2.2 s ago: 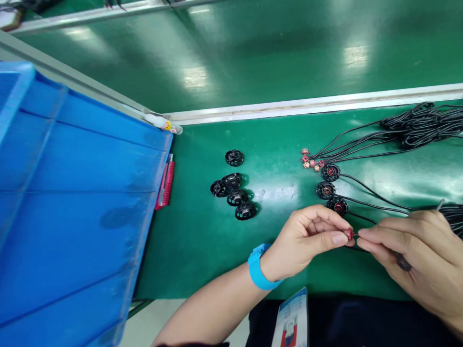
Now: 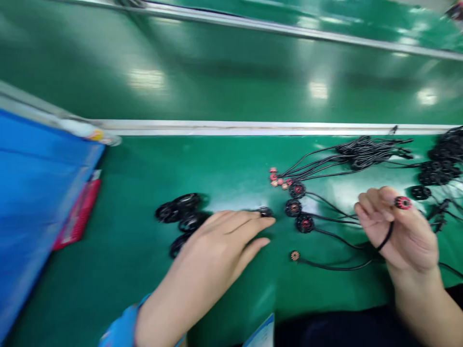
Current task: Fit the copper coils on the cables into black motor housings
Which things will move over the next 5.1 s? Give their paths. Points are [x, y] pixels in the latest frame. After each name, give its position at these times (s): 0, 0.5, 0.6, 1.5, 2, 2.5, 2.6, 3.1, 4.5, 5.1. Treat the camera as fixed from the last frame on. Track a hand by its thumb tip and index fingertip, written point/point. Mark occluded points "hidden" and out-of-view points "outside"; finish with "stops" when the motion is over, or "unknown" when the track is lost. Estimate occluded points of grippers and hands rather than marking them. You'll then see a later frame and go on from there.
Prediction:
black cable with red coil: [402, 203] [337, 255] [323, 252] [306, 245] [310, 245] [311, 246] [310, 246] [309, 245] [304, 241] [304, 241]
round black motor housing: [263, 213] [276, 238] [282, 241] [298, 247] [305, 246] [306, 245] [306, 245] [304, 245] [303, 240] [303, 240]
black cable with copper coil: [295, 256] [295, 256] [295, 256] hidden hidden hidden hidden hidden [298, 272] [312, 304]
thin screwdriver with dark handle: [372, 251] [368, 255] [356, 256] [352, 233] [353, 241] [355, 249] [354, 249] [345, 253] [402, 295] [346, 291]
left hand: [264, 236]/[272, 222] [272, 248]/[283, 232] [291, 265]/[291, 229] [296, 255]/[318, 222] [307, 256]/[309, 246] [305, 253]/[310, 258] [306, 253]/[310, 258] [305, 255]/[302, 248] [300, 276]/[303, 276] [321, 329]/[300, 296]
right hand: [394, 204]/[391, 217] [340, 252]/[337, 256] [329, 251]/[324, 254] [318, 257]/[308, 253] unknown

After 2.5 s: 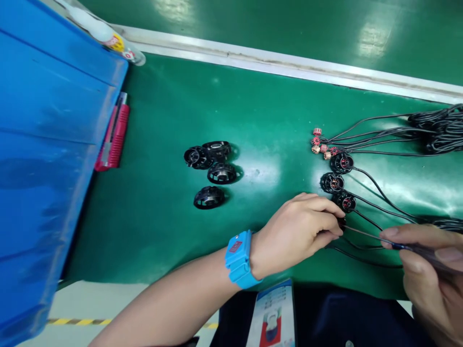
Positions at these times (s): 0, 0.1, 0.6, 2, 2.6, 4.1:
black cable with copper coil: hidden hidden hidden [328, 250] [350, 293] [434, 287]
thin screwdriver with dark handle: [409, 248] [407, 248] [395, 249] outside [393, 292] outside
left hand: [337, 232]/[341, 240] [337, 233]/[341, 240] [336, 234]/[337, 228] [328, 254]/[333, 255] [360, 322]/[339, 282] [286, 236]/[283, 210]
right hand: [390, 263]/[421, 262] [382, 265]/[410, 264] [378, 258]/[385, 260] [421, 293]/[423, 294] [363, 284]/[355, 282] [439, 283]/[431, 286]

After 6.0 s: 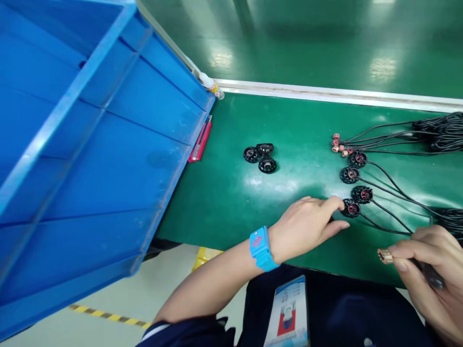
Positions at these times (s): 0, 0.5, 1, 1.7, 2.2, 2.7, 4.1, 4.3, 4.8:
round black motor housing: [336, 213] [311, 211] [330, 231] [347, 230] [349, 230] [349, 224] [351, 220] [352, 226] [350, 222]
black cable with copper coil: [385, 255] [378, 247] [355, 236] [352, 230] [353, 231] [352, 227] stops
thin screwdriver with dark handle: [431, 273] [424, 268] [411, 247] [417, 233] [418, 268] [424, 260] [398, 251] [393, 241] [406, 252]
left hand: [347, 225]/[340, 214] [321, 230]/[311, 201] [337, 247]/[334, 221] [353, 243]/[355, 222] [355, 241]/[352, 232] [348, 234]/[354, 239] [355, 229]/[358, 228] [359, 233]/[356, 225] [356, 230]/[349, 224]
right hand: [395, 255]/[387, 257] [387, 251]/[381, 248] [365, 242]/[361, 235] [373, 242]/[358, 234] [396, 259]/[377, 233] [401, 281]/[397, 251] [372, 241]/[367, 246] [379, 236]/[367, 243] [389, 263]/[395, 251]

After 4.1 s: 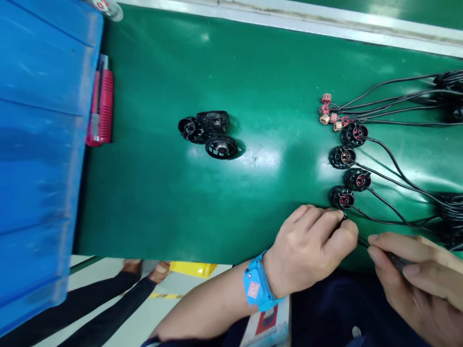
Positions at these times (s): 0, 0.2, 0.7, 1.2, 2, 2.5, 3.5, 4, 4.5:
thin screwdriver with dark handle: [399, 262] [399, 258] [406, 260] [400, 262] outside outside hidden hidden hidden
bunch of black cables with fitted housings: [443, 210] [443, 210] [443, 210] [443, 210] [443, 210] [438, 229] outside outside hidden
bundle of black cables with bare coils: [440, 97] [440, 97] [440, 97] [440, 97] [440, 97] [440, 97] [440, 97] [440, 97] [446, 105]
left hand: [347, 231]/[351, 232] [351, 237]/[349, 229] [348, 232]/[341, 227] [348, 234]/[341, 227] [344, 230]/[366, 176] [348, 216]/[390, 166] outside outside [355, 134]/[352, 119]
right hand: [367, 247]/[360, 251] [380, 249]/[364, 256] [383, 268]/[396, 262] [379, 255]/[387, 269] unknown

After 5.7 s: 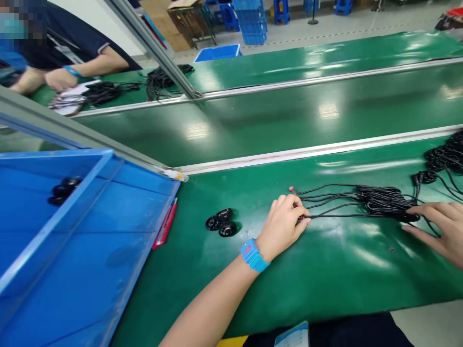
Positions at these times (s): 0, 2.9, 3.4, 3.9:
bundle of black cables with bare coils: [380, 201] [325, 218] stops
handful of black motor housings: hidden [122, 200] [11, 204] [259, 213]
left hand: [308, 218]/[309, 216] [134, 194]/[134, 190] [20, 182]/[27, 180] [266, 217]/[272, 207]

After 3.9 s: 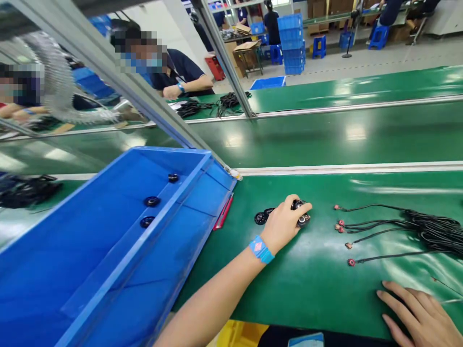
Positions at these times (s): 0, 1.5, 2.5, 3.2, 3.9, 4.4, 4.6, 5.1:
thin screwdriver with dark handle: hidden hidden [371, 236] [388, 225] [385, 231] [391, 222] stops
bundle of black cables with bare coils: [430, 231] [410, 234] [414, 226] stops
handful of black motor housings: [300, 213] [280, 210] stops
black cable with red coil: hidden [340, 237] [355, 241] [345, 236] [354, 234] [356, 240] stops
left hand: [304, 218]/[310, 210] [341, 240]/[346, 232] [351, 249]/[346, 232] [335, 240]/[344, 228] [359, 237]/[352, 233] [361, 243]/[351, 241] stops
right hand: [387, 315]/[377, 295] [392, 230]/[392, 221] [355, 243]/[348, 230] [359, 241]/[356, 243] [367, 242]/[364, 229] [367, 242]/[360, 235] stops

